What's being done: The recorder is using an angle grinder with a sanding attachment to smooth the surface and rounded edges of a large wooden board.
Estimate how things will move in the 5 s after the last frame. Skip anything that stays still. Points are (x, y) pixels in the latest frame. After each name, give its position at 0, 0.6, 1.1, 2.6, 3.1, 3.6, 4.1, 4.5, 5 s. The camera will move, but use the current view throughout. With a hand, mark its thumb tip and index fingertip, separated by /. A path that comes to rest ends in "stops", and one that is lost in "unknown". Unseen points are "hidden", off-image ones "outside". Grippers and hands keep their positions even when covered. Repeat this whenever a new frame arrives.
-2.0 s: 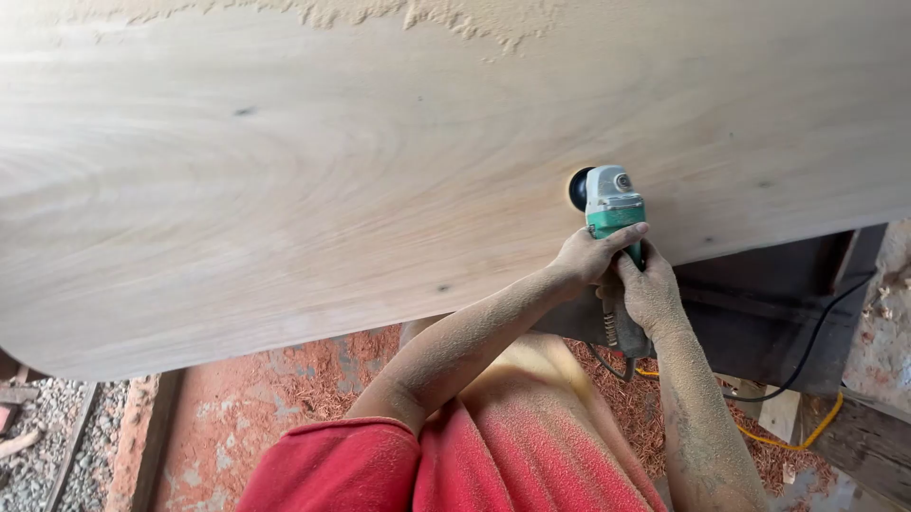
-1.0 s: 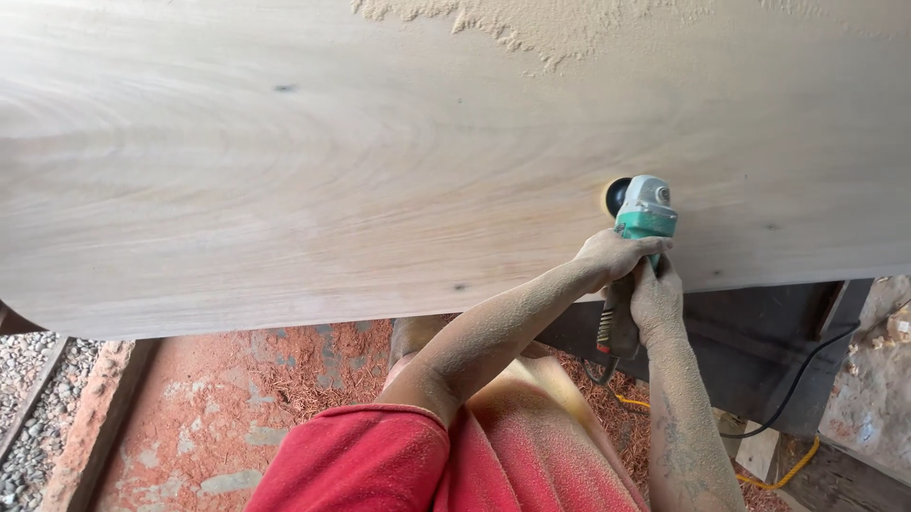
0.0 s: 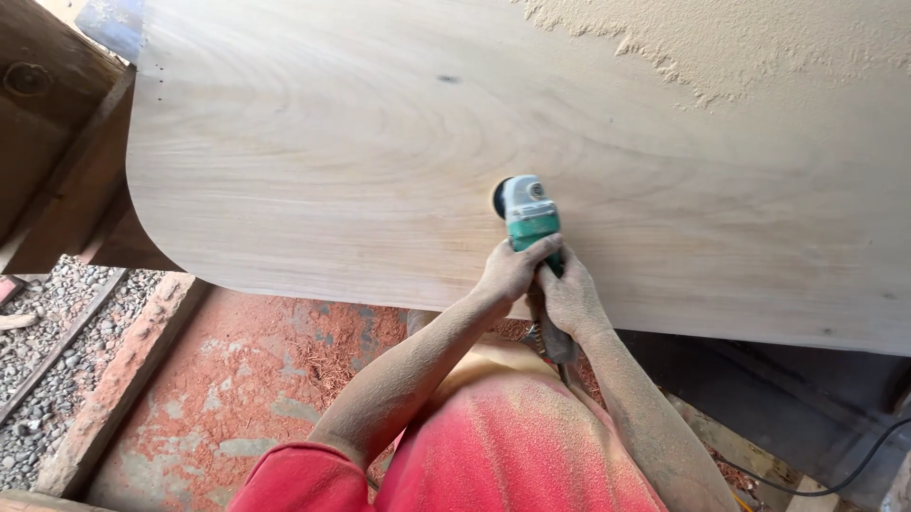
green and gray angle grinder with sanding pad: (534, 232) (550, 232) (694, 246) (752, 243) (618, 204) (499, 189) (583, 209) (685, 236) (863, 276)
left hand: (554, 239)/(549, 250) (572, 234)/(564, 246) (722, 251)/(701, 259) (787, 251)/(748, 264) (644, 206)/(623, 223) (517, 186)/(514, 201) (607, 208)/(594, 219) (708, 239)/(682, 253) (616, 252)/(597, 195)
right hand: (541, 263)/(540, 249) (556, 257)/(554, 244) (698, 270)/(693, 262) (753, 262)/(745, 255) (618, 226)/(619, 217) (506, 213)/(515, 188) (591, 234)/(593, 215) (689, 261)/(690, 245) (862, 282)/(838, 288)

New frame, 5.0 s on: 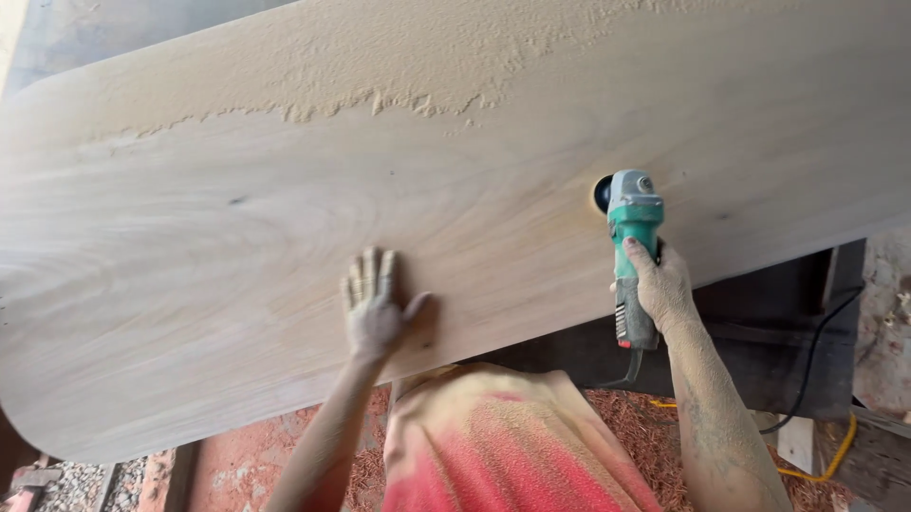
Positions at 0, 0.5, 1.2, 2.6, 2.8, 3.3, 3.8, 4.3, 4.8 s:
green and gray angle grinder with sanding pad: (635, 230) (645, 194) (473, 224) (435, 217) (465, 207) (569, 179) (553, 159) (409, 189) (321, 227)
left hand: (426, 293)/(385, 250) (311, 302)/(249, 290) (172, 388)/(115, 416) (448, 229)/(450, 242) (478, 221)/(474, 233) (583, 193)/(562, 211) (569, 176)/(546, 198) (422, 201)/(414, 219) (343, 233)/(343, 247)
right hand: (629, 239)/(628, 246) (640, 201)/(638, 212) (463, 238)/(478, 239) (427, 228)/(443, 226) (458, 221)/(473, 219) (559, 188)/(565, 202) (545, 171)/(551, 182) (400, 206)/(419, 207) (310, 246)/(333, 236)

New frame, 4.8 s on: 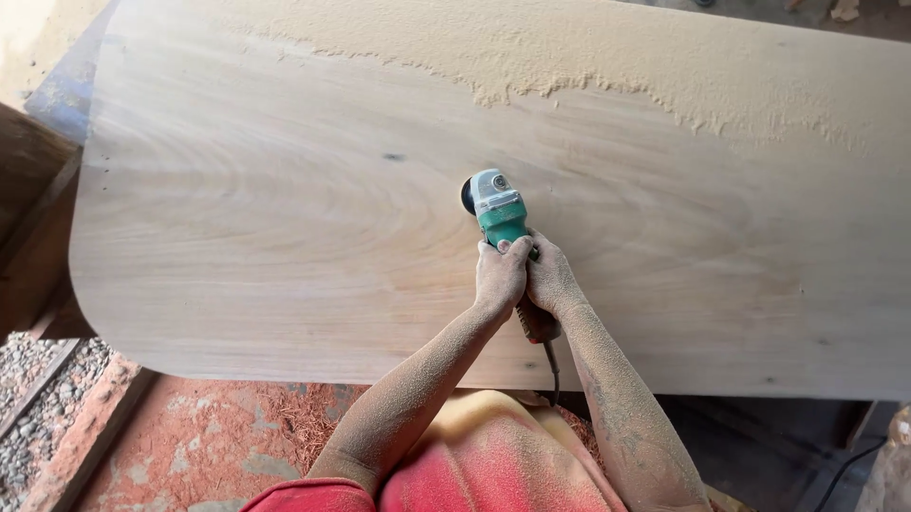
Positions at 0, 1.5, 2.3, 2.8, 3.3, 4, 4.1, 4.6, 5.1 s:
green and gray angle grinder with sanding pad: (504, 225) (850, 315) (770, 323) (865, 401) (670, 424) (789, 449) (816, 450) outside outside
left hand: (528, 240)/(504, 249) (872, 336)/(808, 324) (799, 346)/(750, 338) (887, 434)/(816, 400) (706, 447)/(678, 428) (823, 469)/(794, 451) (850, 470)/(819, 452) outside outside
right hand: (500, 242)/(508, 237) (833, 330)/(827, 327) (772, 347)/(764, 337) (850, 412)/(840, 406) (678, 447)/(672, 420) (795, 471)/(787, 442) (820, 474)/(812, 445) (907, 464)/(892, 448) outside

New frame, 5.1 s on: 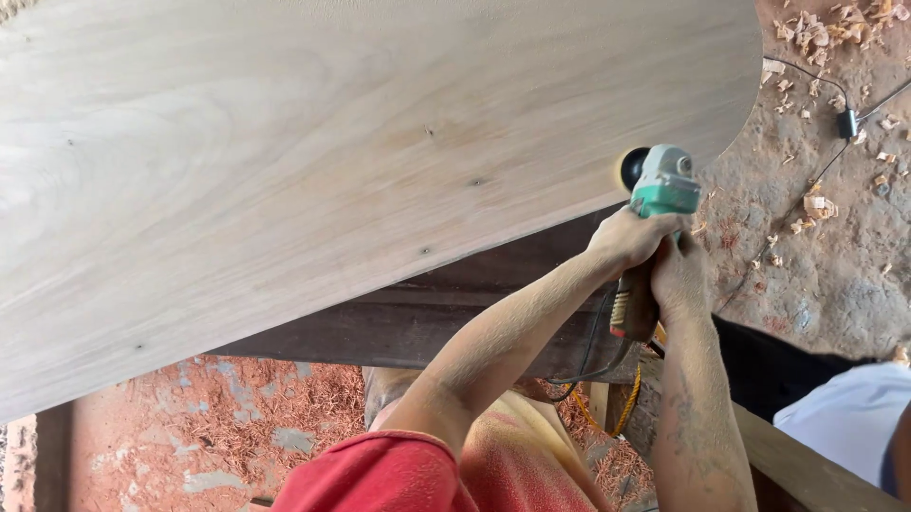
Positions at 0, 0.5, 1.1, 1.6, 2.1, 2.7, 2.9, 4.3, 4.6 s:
green and gray angle grinder with sanding pad: (663, 208) (604, 204) (460, 266) (293, 354) (269, 364) (424, 304) (427, 305) (496, 292) (571, 260)
left hand: (683, 223)/(660, 227) (628, 218)/(594, 223) (464, 278)/(461, 276) (299, 362)/(317, 349) (281, 370)/(299, 359) (425, 318)/(435, 314) (428, 329)/(434, 329) (509, 306)/(510, 307) (589, 273)/(582, 281)
right hand: (662, 225)/(653, 227) (605, 221)/(601, 224) (470, 285)/(474, 277) (299, 378)/(312, 338) (275, 393)/(289, 345) (433, 330)/(440, 308) (436, 331)/(444, 320) (504, 317)/(509, 302) (576, 286)/(575, 277)

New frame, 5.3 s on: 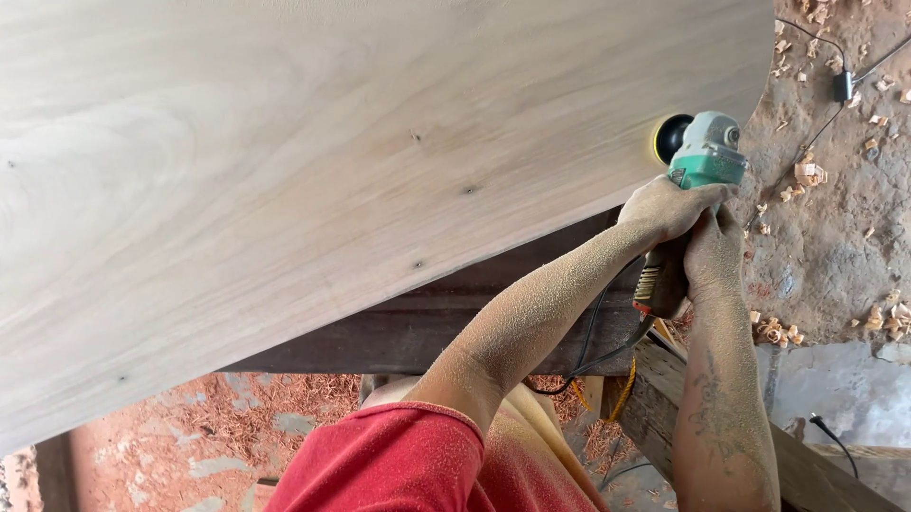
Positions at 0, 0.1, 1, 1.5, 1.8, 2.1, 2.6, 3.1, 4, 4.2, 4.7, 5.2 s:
green and gray angle grinder with sanding pad: (703, 176) (692, 170) (530, 229) (420, 296) (456, 270) (503, 239) (565, 211) (611, 206) (444, 307) (408, 329) (456, 307) (546, 244)
left hand: (732, 198)/(693, 207) (726, 190)/(682, 206) (548, 243)/(531, 243) (430, 298)/(433, 291) (466, 276)/(466, 270) (519, 247)/(509, 251) (585, 220)/(566, 221) (639, 221)/(620, 221) (454, 325)/(461, 313) (424, 346)/(434, 336) (473, 319)/(479, 315) (567, 258)/(567, 259)
right hand: (704, 195)/(688, 197) (696, 192)/(679, 195) (539, 247)/(539, 240) (436, 316)/(442, 285) (471, 292)/(478, 267) (517, 260)/(524, 246) (576, 234)/(578, 223) (606, 223)/(601, 229) (455, 332)/(461, 312) (421, 355)/(431, 327) (468, 334)/(476, 308) (557, 269)/(556, 253)

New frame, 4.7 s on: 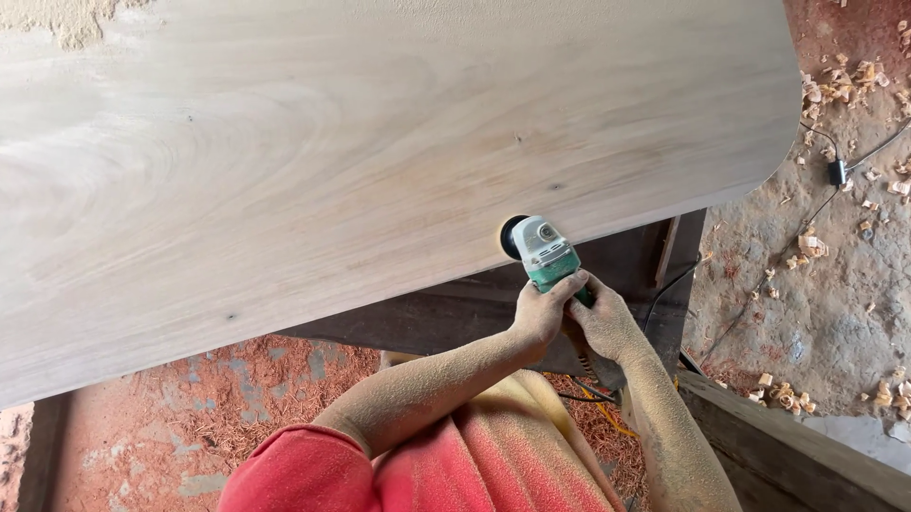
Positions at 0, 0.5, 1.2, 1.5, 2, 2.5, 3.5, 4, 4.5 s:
green and gray angle grinder with sanding pad: (555, 272) (634, 227) (711, 173) (680, 166) (577, 186) (476, 213) hidden hidden (255, 359)
left hand: (579, 275)/(577, 279) (663, 228)/(654, 238) (745, 182)/(700, 204) (714, 170)/(681, 191) (599, 186)/(583, 204) (477, 222)/(484, 233) outside (328, 323)/(364, 307) (226, 397)/(284, 362)
right hand: (563, 297)/(566, 279) (640, 251)/(635, 242) (713, 186)/(702, 190) (684, 180)/(677, 184) (585, 204)/(580, 202) (489, 232)/(491, 230) unknown

